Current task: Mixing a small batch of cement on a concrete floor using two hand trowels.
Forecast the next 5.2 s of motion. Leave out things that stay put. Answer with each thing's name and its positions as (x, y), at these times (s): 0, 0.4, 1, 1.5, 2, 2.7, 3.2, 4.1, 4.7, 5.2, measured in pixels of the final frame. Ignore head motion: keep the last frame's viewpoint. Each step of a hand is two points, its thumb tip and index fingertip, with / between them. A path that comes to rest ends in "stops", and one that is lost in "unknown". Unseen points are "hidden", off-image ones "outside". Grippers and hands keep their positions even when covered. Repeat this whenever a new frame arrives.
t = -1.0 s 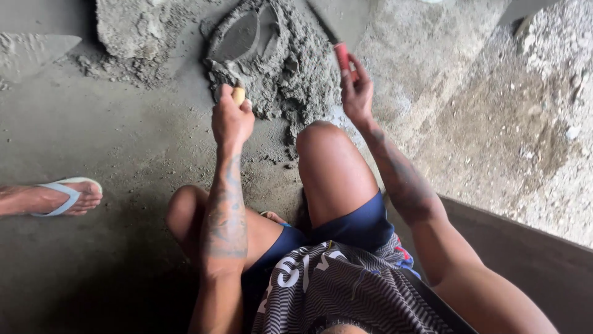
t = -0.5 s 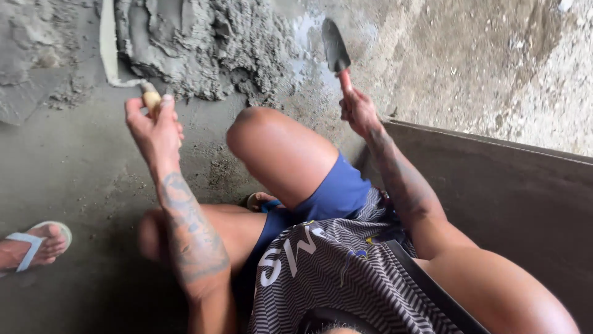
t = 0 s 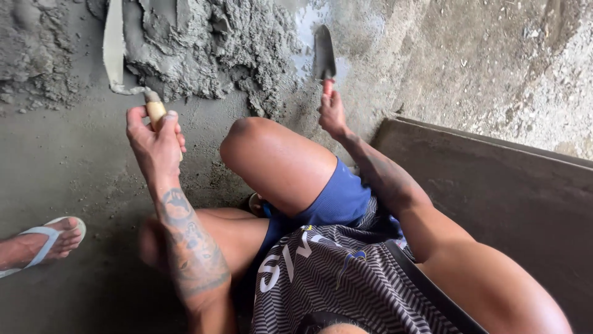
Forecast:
wooden-handled pointed trowel: (115, 67) (101, 75) (88, 76) (112, 76) (98, 69) (97, 60) (119, 58) (110, 64) (95, 62) (126, 56)
red-handled garden trowel: (326, 67) (274, 45) (218, 8) (297, 11) outside outside outside (259, 7) outside (303, 32)
small heap of wet grey cement: (208, 46) (195, 33) (183, 35) (203, 41) (185, 34) (173, 30) (186, 36) (191, 30) (179, 39) (196, 44)
left hand: (170, 112)/(160, 111) (160, 124)/(152, 122) (153, 119)/(142, 122) (167, 118)/(158, 120) (164, 123)/(149, 124) (160, 109)/(145, 112) (174, 109)/(160, 107) (172, 124)/(156, 124) (164, 116)/(149, 119) (179, 104)/(171, 108)
right hand: (327, 94)/(325, 94) (276, 49)/(272, 60) (260, 33)/(258, 27) (307, 26)/(302, 38) (249, 19)/outside outside outside (273, 17)/(265, 20) (247, 21)/outside (323, 65)/(314, 57)

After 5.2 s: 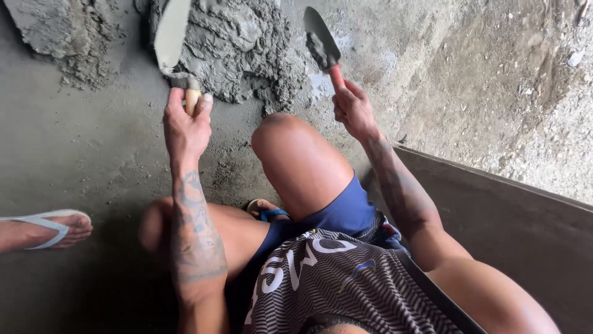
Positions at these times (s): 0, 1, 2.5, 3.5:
wooden-handled pointed trowel: (170, 48) (221, 43) (214, 71) (228, 44)
red-handled garden trowel: (327, 54) outside (244, 26) (258, 15)
small heap of wet grey cement: (232, 48) (206, 29) (197, 42) (197, 37)
left hand: (208, 98)/(199, 101) (239, 102)/(235, 107) (225, 107)/(217, 103) (241, 92)/(230, 82)
right hand: (341, 85)/(334, 77) (272, 25)/(274, 3) (282, 50)/(249, 54) (292, 41)/(271, 54)

